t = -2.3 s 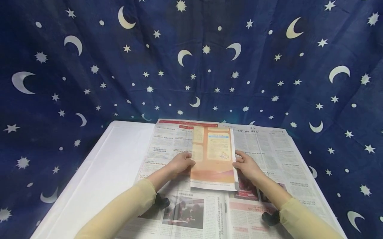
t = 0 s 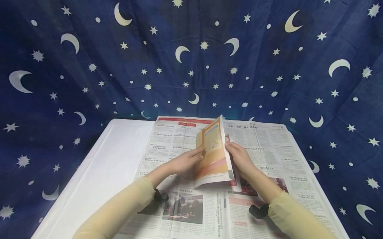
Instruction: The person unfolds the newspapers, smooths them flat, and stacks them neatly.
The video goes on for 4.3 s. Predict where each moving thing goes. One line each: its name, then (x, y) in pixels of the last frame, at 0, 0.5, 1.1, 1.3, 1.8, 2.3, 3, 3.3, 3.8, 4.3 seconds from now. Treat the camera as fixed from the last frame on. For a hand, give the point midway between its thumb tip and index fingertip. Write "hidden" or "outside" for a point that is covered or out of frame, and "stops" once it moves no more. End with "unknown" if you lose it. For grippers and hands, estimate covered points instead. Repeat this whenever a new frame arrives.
newspaper with an orange and red printed page: (214, 157) (201, 156) (194, 158) (194, 159) (194, 161) (194, 159) (194, 159) (194, 160) (195, 159) (198, 160)
left hand: (205, 152) (190, 141) (158, 149) (155, 151) (154, 155) (158, 153) (161, 152) (161, 152) (161, 145) (163, 135)
right hand: (225, 144) (200, 144) (226, 160) (233, 163) (235, 166) (235, 162) (233, 157) (232, 155) (236, 149) (235, 143)

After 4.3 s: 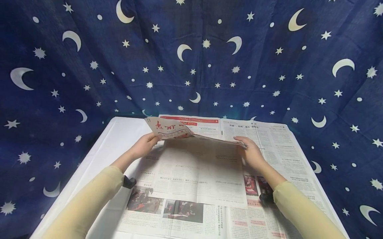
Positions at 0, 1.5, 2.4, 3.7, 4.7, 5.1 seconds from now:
newspaper with an orange and red printed page: (199, 159) (216, 165) (216, 170) (216, 173) stops
left hand: (164, 134) (176, 151) (177, 151) (227, 168) (226, 171) (226, 171)
right hand: (237, 143) (251, 152) (254, 158) (251, 152) (246, 155) (247, 155)

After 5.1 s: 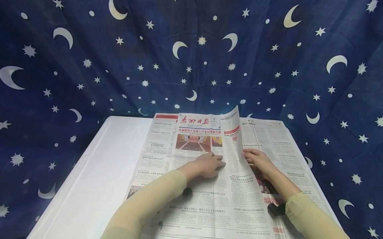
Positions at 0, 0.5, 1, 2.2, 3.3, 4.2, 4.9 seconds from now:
newspaper with an orange and red printed page: (212, 173) (212, 173) (212, 173) (211, 173) (223, 168) (215, 169) (217, 169)
left hand: (223, 169) (223, 169) (224, 168) (225, 158) (198, 137) (145, 140) (141, 153)
right hand: (243, 153) (244, 153) (246, 150) (240, 156) (264, 154) (296, 157) (305, 163)

